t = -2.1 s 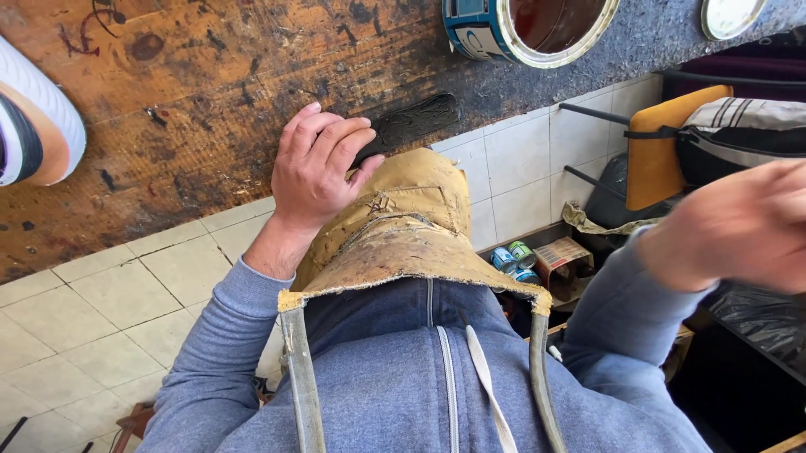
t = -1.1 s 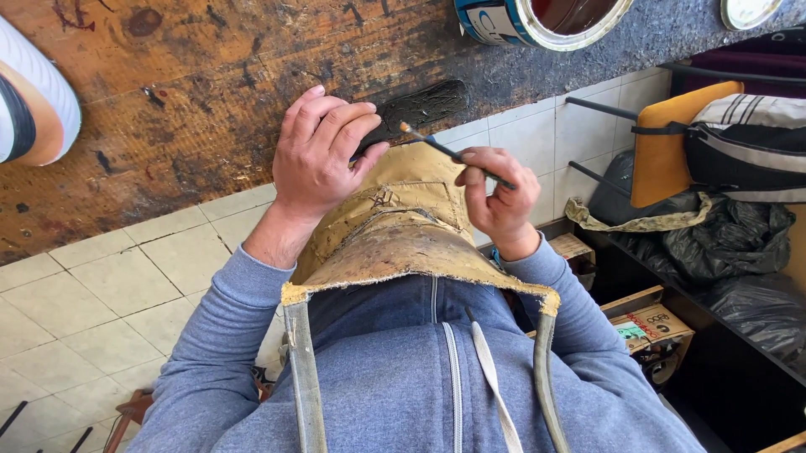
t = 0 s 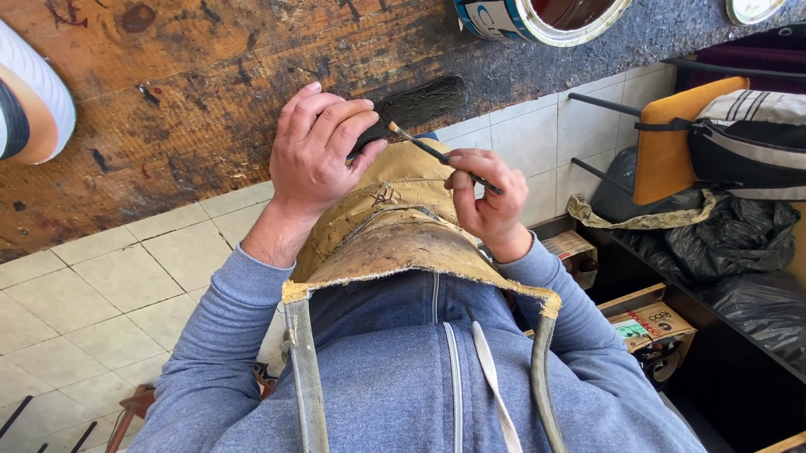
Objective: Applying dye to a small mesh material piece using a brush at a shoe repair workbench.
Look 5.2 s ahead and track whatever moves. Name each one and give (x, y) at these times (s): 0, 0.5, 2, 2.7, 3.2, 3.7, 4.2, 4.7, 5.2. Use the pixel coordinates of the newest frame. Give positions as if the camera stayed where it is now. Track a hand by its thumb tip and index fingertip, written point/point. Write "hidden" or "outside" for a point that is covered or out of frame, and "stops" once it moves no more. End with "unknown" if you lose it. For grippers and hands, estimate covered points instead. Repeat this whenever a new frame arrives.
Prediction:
small dark-handled paintbrush: (446, 160) (463, 154) (435, 145) (506, 131) (512, 140) (478, 136) (464, 147) (716, 38) outside
right hand: (463, 165)/(456, 161) (476, 161)/(469, 157) (447, 155)/(440, 151) (516, 144)/(510, 137) (524, 147)/(518, 142) (488, 147)/(481, 141) (479, 153)/(470, 150) (769, 36)/(741, 33) outside

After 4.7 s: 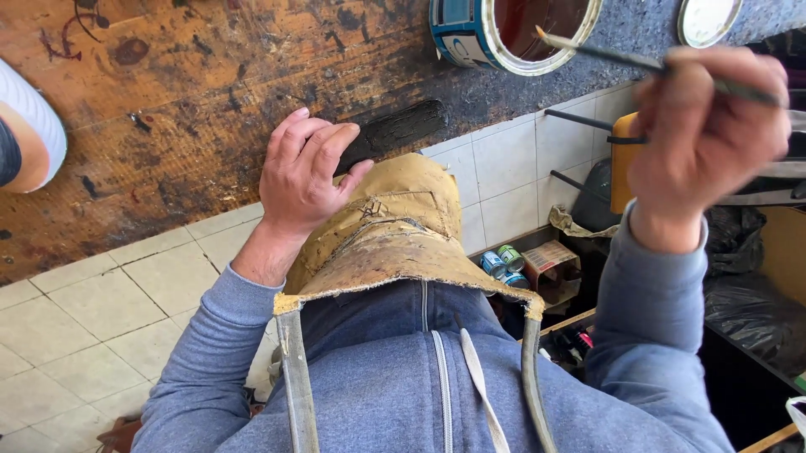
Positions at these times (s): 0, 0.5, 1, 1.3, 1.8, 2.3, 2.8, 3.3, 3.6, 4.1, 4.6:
small dark-handled paintbrush: (657, 67) outside outside (607, 67) (488, 157) (487, 149) (488, 155) (490, 148) (495, 149) (493, 147) (484, 141)
right hand: (699, 65)/(678, 62) outside/(605, 32) (772, 4)/(746, 2) (805, 128)/(780, 143) (499, 161)/(495, 164) (497, 149)/(488, 151) (498, 155)/(488, 156) (500, 147)/(491, 149) (506, 150)/(497, 152) (504, 150)/(495, 149) (498, 146)/(488, 147)

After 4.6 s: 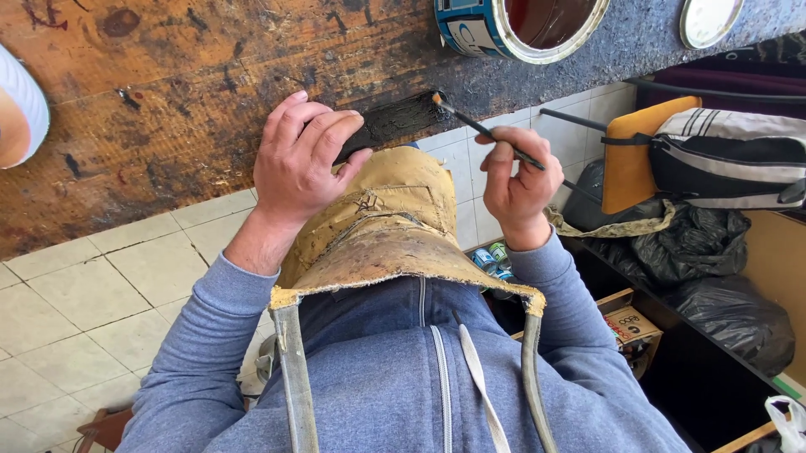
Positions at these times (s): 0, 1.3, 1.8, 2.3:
small dark-handled paintbrush: (489, 133) (491, 181) (479, 172) (453, 160)
left hand: (373, 144)/(359, 118) (374, 156)/(361, 114) (359, 132)/(352, 110) (354, 136)/(323, 97)
right hand: (503, 139)/(493, 140) (501, 181)/(491, 172) (497, 176)/(486, 171) (469, 168)/(462, 161)

